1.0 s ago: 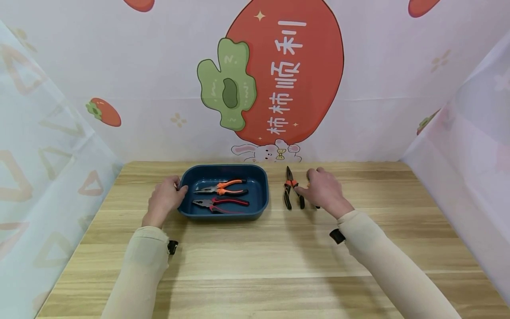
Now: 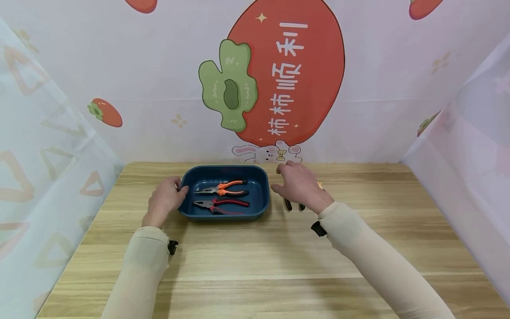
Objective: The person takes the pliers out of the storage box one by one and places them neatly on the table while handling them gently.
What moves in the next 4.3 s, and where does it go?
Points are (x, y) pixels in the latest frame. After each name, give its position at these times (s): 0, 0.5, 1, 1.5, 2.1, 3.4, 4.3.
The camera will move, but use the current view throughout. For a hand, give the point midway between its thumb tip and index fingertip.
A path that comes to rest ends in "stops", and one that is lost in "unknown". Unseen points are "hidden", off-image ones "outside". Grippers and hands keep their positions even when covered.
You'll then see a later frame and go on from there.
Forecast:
right hand: (271, 181) (256, 180) (244, 182) (235, 184) (227, 185) (221, 190) (224, 190)

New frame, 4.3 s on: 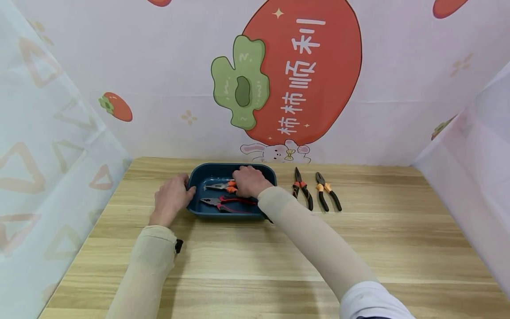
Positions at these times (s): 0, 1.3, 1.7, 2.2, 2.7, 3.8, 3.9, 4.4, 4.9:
orange-and-black needle-nose pliers: (231, 187) (235, 187) (236, 187) (234, 182) (234, 179) (249, 173) (251, 173) (264, 173) (277, 172)
right hand: (231, 188) (237, 190) (239, 190) (236, 188) (235, 185) (250, 181) (252, 181) (265, 180) (278, 180)

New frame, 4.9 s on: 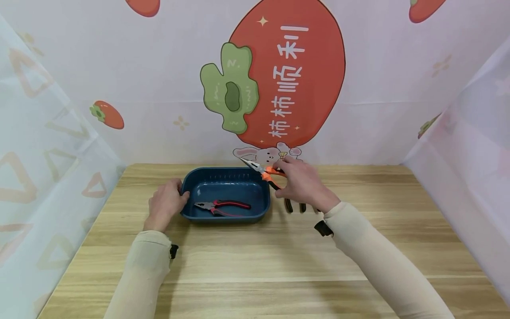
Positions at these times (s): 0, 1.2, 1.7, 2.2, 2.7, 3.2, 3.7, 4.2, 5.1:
orange-and-black needle-nose pliers: (268, 174) (304, 175) (319, 177) (333, 179) (340, 183) (341, 187) stops
right hand: (270, 181) (306, 185) (321, 187) (333, 190) (339, 193) (341, 200) (341, 198) (342, 201) (341, 203)

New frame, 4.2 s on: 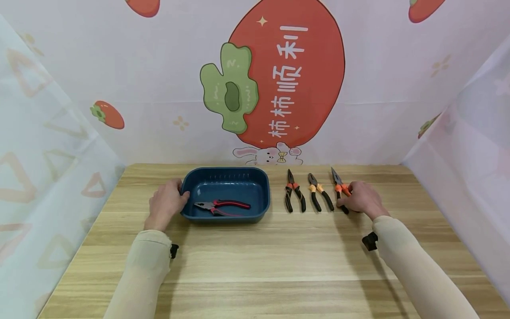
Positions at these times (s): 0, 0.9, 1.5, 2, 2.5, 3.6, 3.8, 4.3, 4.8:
right hand: (342, 201) (341, 202) (341, 202) (338, 190) (323, 188) (295, 185) (289, 184) (273, 184) (258, 181)

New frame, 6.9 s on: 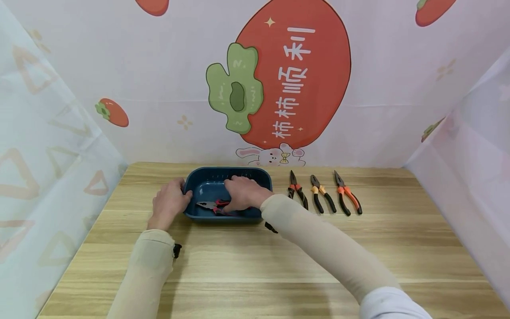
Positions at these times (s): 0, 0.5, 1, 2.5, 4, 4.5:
red-and-black combination pliers: (222, 206) (222, 206) (222, 208) (224, 208) (231, 196) (235, 193)
right hand: (219, 199) (218, 205) (222, 210) (222, 209) (229, 199) (235, 198)

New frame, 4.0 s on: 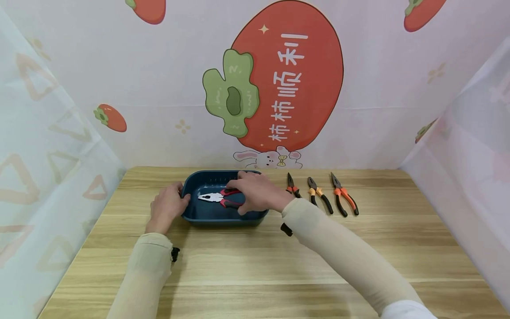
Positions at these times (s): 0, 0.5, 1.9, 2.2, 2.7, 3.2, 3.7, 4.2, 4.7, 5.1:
red-and-black combination pliers: (229, 198) (232, 196) (266, 189) (275, 188) (289, 184) (302, 182) (316, 183) (330, 183) (343, 182) (353, 183)
right hand: (227, 201) (233, 200) (264, 195) (273, 193) (289, 190) (304, 188) (317, 188) (330, 188) (344, 189) (354, 189)

